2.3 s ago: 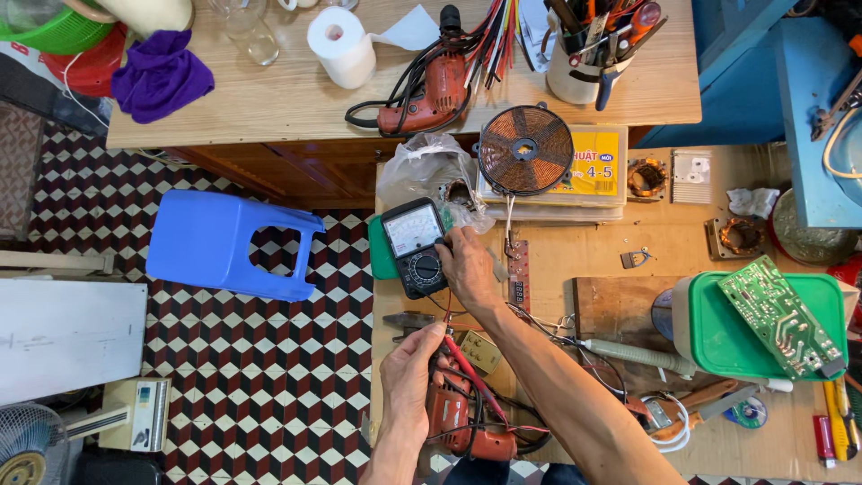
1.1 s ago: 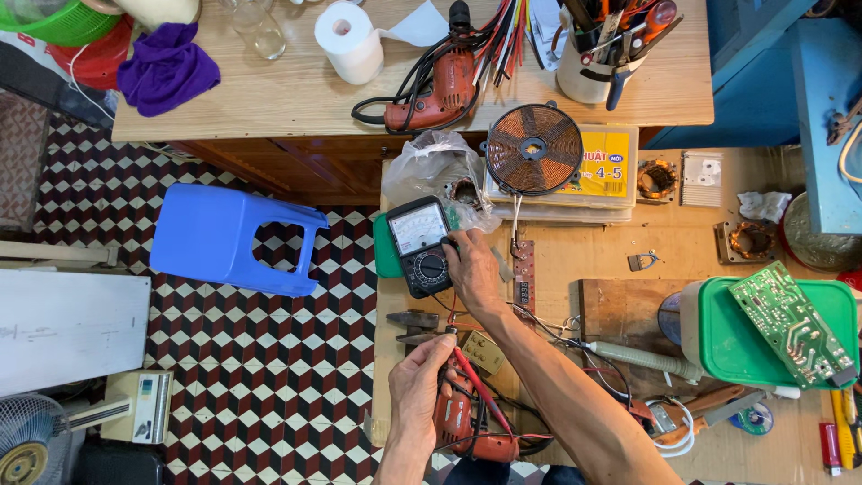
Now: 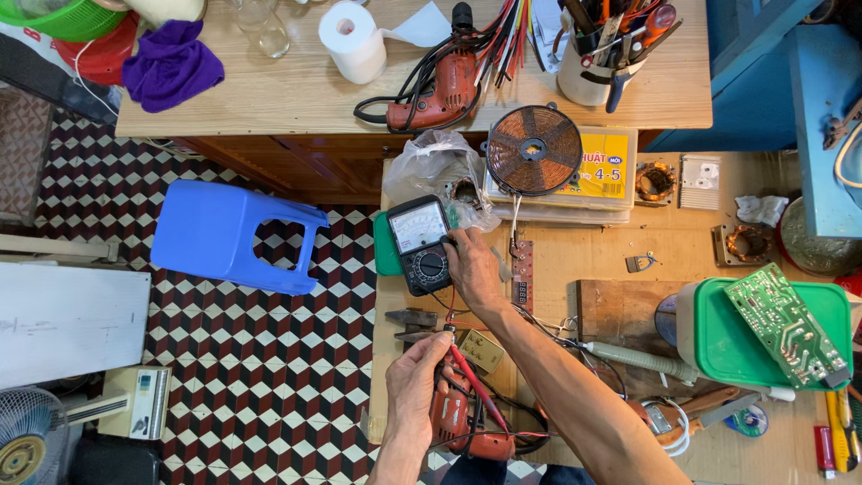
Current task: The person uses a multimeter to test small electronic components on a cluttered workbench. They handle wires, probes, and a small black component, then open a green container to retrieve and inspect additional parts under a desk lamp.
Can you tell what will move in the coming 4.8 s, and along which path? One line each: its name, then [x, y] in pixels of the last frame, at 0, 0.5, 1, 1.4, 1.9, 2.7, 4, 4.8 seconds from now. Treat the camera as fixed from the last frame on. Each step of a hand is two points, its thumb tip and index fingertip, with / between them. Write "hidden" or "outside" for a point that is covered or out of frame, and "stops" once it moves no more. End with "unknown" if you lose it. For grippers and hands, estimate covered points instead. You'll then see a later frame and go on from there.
red and black test probes: [466, 372] [466, 375] [465, 380] [465, 380] [466, 383] [655, 449] [616, 336] [616, 336]
left hand: [445, 338]/[450, 341] [447, 342]/[451, 345] [444, 346]/[450, 348] [444, 346]/[448, 349] [446, 350]/[452, 352] [572, 352]/[572, 345] [544, 326]/[548, 313] [745, 279]/[736, 253]
right hand: [445, 247]/[449, 236] [444, 245]/[448, 236] [445, 246]/[449, 238] [445, 244]/[450, 236] [444, 246]/[451, 237] [641, 458]/[617, 451] [655, 448]/[664, 410] outside/[832, 350]

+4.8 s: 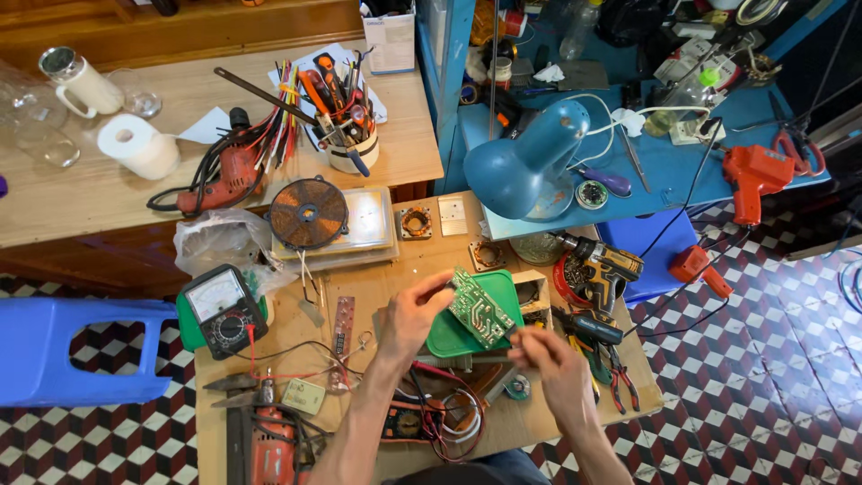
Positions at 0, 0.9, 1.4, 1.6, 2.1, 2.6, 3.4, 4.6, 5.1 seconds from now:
left hand: [444, 300]/[445, 283] [495, 223]/[498, 221] [493, 221]/[497, 224] [495, 222]/[500, 223] [501, 224]/[499, 221] [496, 227]/[500, 226] stops
right hand: [535, 343]/[522, 336] [519, 225]/[513, 226] [514, 227]/[507, 226] stops

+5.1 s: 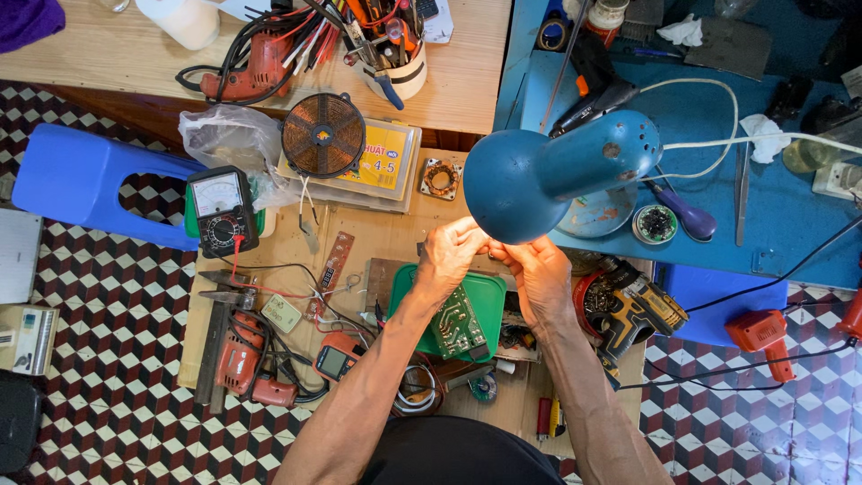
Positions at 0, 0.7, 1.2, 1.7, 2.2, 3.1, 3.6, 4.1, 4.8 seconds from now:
small black electronic component: hidden hidden hidden hidden [492, 237] [468, 283] [453, 311] [464, 305] hidden
left hand: [485, 230]/[495, 228] [486, 229]/[495, 223] [486, 229]/[495, 222] [485, 228]/[497, 221] [483, 228]/[495, 216] [477, 314]/[468, 262] [448, 328]/[443, 286] [458, 321]/[454, 272] [465, 273]/[462, 258]
right hand: [508, 238]/[504, 229] [509, 237]/[504, 230] [509, 237]/[504, 230] [509, 238]/[505, 228] [506, 238]/[502, 230] [490, 275]/[488, 273] [465, 297]/[462, 296] [471, 287]/[470, 283] [469, 249]/[468, 247]

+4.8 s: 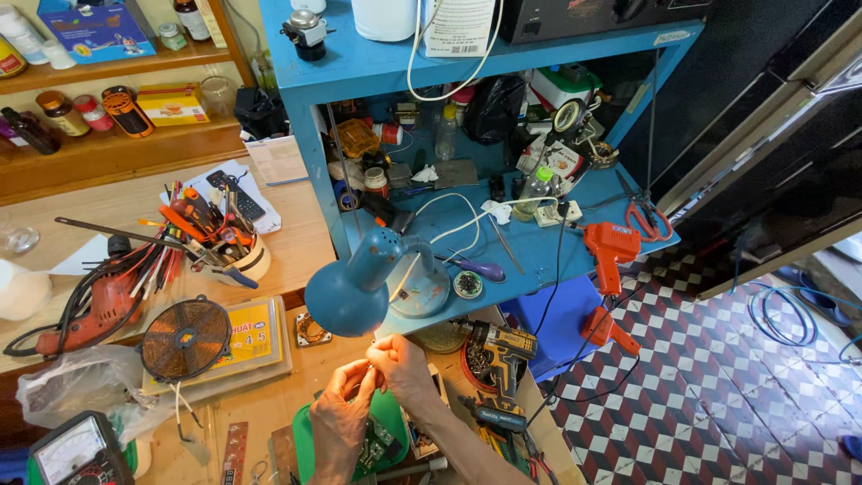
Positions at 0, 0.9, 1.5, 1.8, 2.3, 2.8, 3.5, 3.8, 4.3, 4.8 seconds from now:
left hand: [372, 372]/[367, 363] [372, 356]/[364, 348] [373, 357]/[366, 350] [372, 357]/[365, 350] [377, 351]/[368, 351] stops
right hand: [371, 355]/[371, 355] [386, 338]/[375, 334] [386, 337]/[375, 333] [386, 337]/[374, 334] [381, 334]/[378, 339] [386, 335]/[381, 340] [380, 333]/[379, 332] stops

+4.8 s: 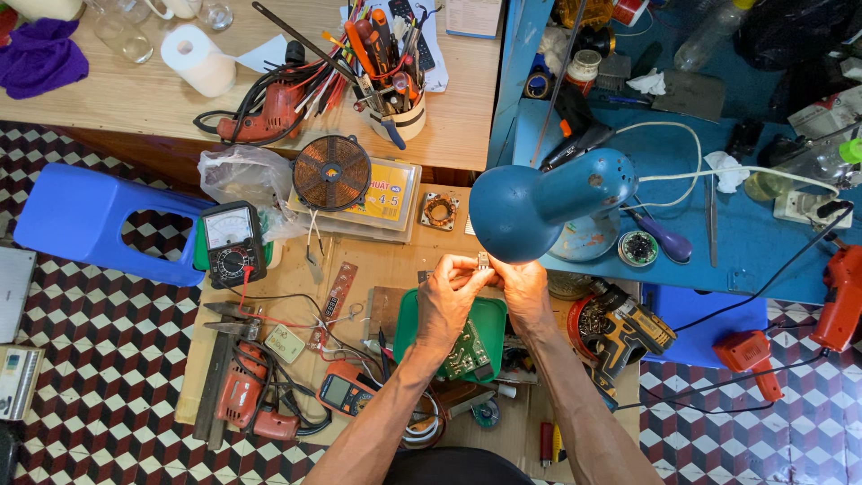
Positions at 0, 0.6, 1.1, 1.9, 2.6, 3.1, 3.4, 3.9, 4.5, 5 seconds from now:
small black electronic component: [483, 260] [484, 260] [481, 260] [481, 269] [498, 269] [508, 269] [515, 269] [521, 271] [529, 273] [529, 273]
left hand: [488, 272]/[477, 265] [487, 273]/[475, 266] [487, 274]/[473, 266] [480, 277]/[474, 267] [453, 330]/[443, 301] [372, 344]/[381, 317] [342, 355]/[348, 337] [443, 394]/[448, 391] outside outside
right hand: [493, 252]/[490, 254] [494, 254]/[491, 254] [495, 253]/[494, 254] [490, 260]/[483, 256] [411, 403]/[401, 394] [412, 400]/[412, 381] [526, 257]/[523, 252] [552, 386]/[544, 380] outside/[592, 476] outside

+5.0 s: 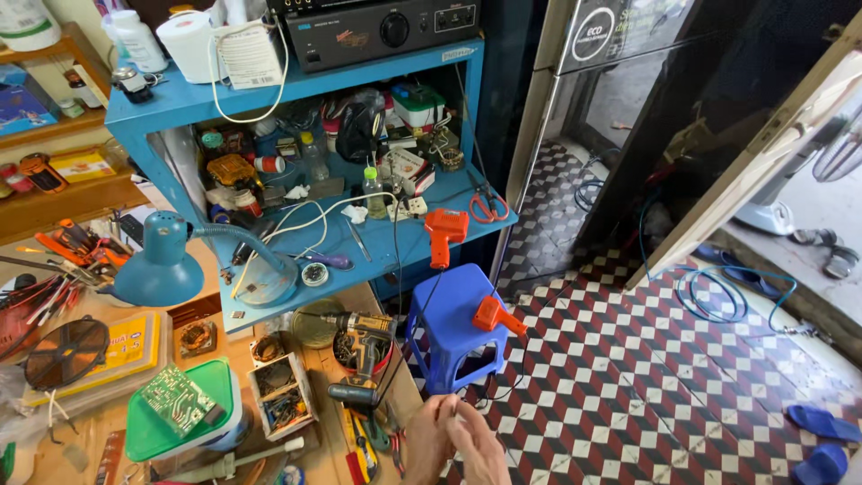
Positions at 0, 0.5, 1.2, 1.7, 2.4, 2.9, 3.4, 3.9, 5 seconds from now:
green circuit board: [181, 401] [181, 401] [181, 401] [181, 401] [181, 401] [181, 401] [199, 374] [292, 361] [197, 358]
left hand: [453, 399]/[457, 406] [409, 356]/[407, 362] [401, 275]/[406, 278] [392, 293]/[403, 304] [389, 324]/[381, 324] [278, 458]/[278, 452] outside/[200, 484] outside [155, 446]/[159, 434]
right hand: [461, 426]/[459, 407] [472, 365]/[478, 349] [444, 249]/[438, 254] [427, 268]/[420, 272] [417, 299]/[410, 303] [266, 379]/[268, 357] [206, 407]/[203, 364] [285, 396]/[302, 350] [185, 405]/[205, 353]

